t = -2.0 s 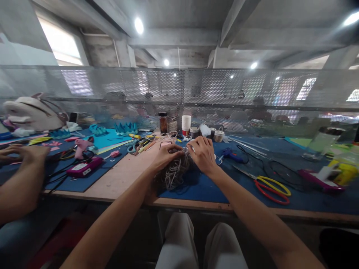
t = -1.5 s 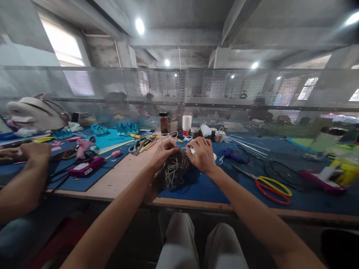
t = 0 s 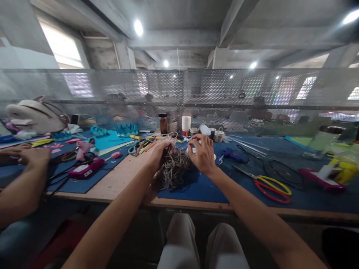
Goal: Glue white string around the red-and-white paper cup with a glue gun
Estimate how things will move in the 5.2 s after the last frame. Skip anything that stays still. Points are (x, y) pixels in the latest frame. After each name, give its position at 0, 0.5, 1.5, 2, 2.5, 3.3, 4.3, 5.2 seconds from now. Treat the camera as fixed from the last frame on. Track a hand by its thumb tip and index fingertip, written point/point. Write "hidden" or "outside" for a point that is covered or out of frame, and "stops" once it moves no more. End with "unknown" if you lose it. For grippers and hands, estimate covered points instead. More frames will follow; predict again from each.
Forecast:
red-and-white paper cup: (212, 159) (212, 159) (212, 159) (212, 159) (212, 159) (212, 159) (211, 164) (212, 145)
left hand: (171, 143)/(173, 148) (178, 151)/(180, 148) (179, 150)/(179, 151) (176, 144)/(176, 150) (174, 143)/(173, 150) (169, 141)/(172, 137) (170, 148)/(177, 139) (172, 148)/(178, 140)
right hand: (190, 146)/(189, 144) (189, 144)/(190, 145) (178, 155)/(181, 155) (182, 152)/(180, 152) (183, 150)/(181, 150) (185, 146)/(182, 146) (193, 157)/(195, 148) (206, 138)/(209, 133)

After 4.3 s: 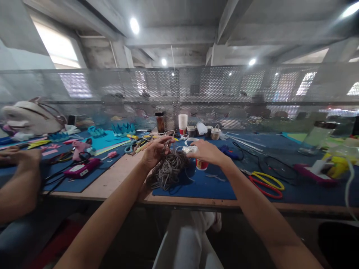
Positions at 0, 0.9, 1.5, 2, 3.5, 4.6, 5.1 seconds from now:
red-and-white paper cup: (202, 161) (207, 142) (208, 140) stops
left hand: (164, 146)/(171, 138) (166, 147)/(172, 138) (165, 146)/(171, 137) (169, 148)/(172, 137) (175, 152)/(175, 154) (173, 146)/(173, 149) (176, 153)/(177, 150)
right hand: (188, 155)/(190, 146) (201, 136)/(205, 131) (175, 156)/(178, 155) (181, 148)/(180, 145) (186, 140)/(185, 138) (174, 158)/(175, 153) (183, 145)/(182, 146)

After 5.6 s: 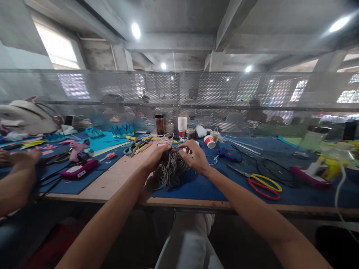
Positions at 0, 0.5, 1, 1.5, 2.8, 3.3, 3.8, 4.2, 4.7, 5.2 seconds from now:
tangled bundle of grey string: (169, 169) (169, 169) (170, 171) (172, 170) (178, 170) (176, 172) (176, 170) (176, 169) (178, 170) (182, 168)
left hand: (171, 147)/(176, 148) (169, 144)/(174, 144) (174, 152)/(177, 146) (174, 149)/(175, 149) (188, 145)/(187, 147) (187, 145)/(184, 149) (184, 144)/(182, 147) (183, 141)/(180, 144) (184, 145)/(185, 141) (178, 145)/(180, 142)
right hand: (181, 152)/(179, 148) (189, 158)/(187, 159) (183, 154)/(182, 147) (193, 145)/(188, 147) (193, 142)/(191, 141) (186, 154)/(185, 153) (197, 140)/(198, 142) (202, 137)/(201, 136) (193, 144)/(193, 143) (199, 155)/(199, 157)

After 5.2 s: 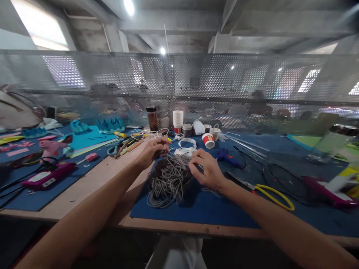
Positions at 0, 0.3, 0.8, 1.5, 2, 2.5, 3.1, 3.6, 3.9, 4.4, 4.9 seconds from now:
left hand: (168, 148)/(171, 144) (167, 147)/(170, 143) (167, 145)/(169, 141) (170, 149)/(173, 147) (174, 164)/(177, 160) (172, 150)/(173, 147) (171, 149)/(172, 147) (171, 148)/(173, 147) (172, 150)/(173, 148) (173, 151)/(174, 149) (193, 168)/(194, 164)
right hand: (191, 165)/(192, 168) (195, 154)/(197, 156) (208, 140)/(208, 144) (183, 177)/(181, 174) (186, 167)/(186, 165) (197, 150)/(196, 150) (209, 139)/(208, 138) (220, 132)/(220, 132) (227, 128)/(227, 129) (242, 123)/(243, 127) (239, 123)/(237, 127)

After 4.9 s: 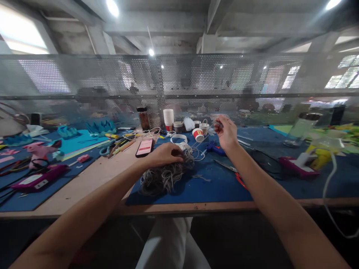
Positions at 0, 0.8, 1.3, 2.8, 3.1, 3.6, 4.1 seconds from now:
tangled bundle of grey string: (165, 174) (162, 167) (161, 167) (179, 170) (176, 170) stops
left hand: (182, 157)/(183, 154) (163, 130)/(163, 131) (164, 122)/(164, 123) (172, 156)/(174, 154) (162, 147)/(160, 150) (144, 140)/(146, 145) (153, 137)/(161, 141)
right hand: (220, 114)/(219, 118) (218, 118)/(216, 124) (203, 126)/(203, 135) (212, 118)/(201, 128) (221, 115)/(208, 125) (220, 117)/(213, 124) (200, 154)/(191, 146)

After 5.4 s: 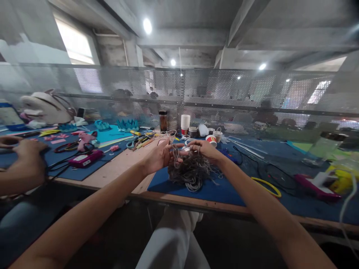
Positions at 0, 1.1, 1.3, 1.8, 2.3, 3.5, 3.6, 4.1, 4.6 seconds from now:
left hand: (170, 139)/(184, 146) (156, 150)/(158, 147) (151, 151)/(155, 146) (167, 158)/(168, 156) (180, 159)/(181, 152) (194, 158)/(194, 153) (196, 161)/(195, 156) (190, 155)/(190, 154) (195, 145)/(193, 148)
right hand: (190, 148)/(187, 147) (228, 147)/(226, 141) (235, 165)/(224, 155) (203, 150)/(199, 148) (189, 147)/(188, 148) (220, 129)/(220, 133) (216, 135)/(215, 139) (201, 148)/(200, 149) (207, 142)/(205, 143)

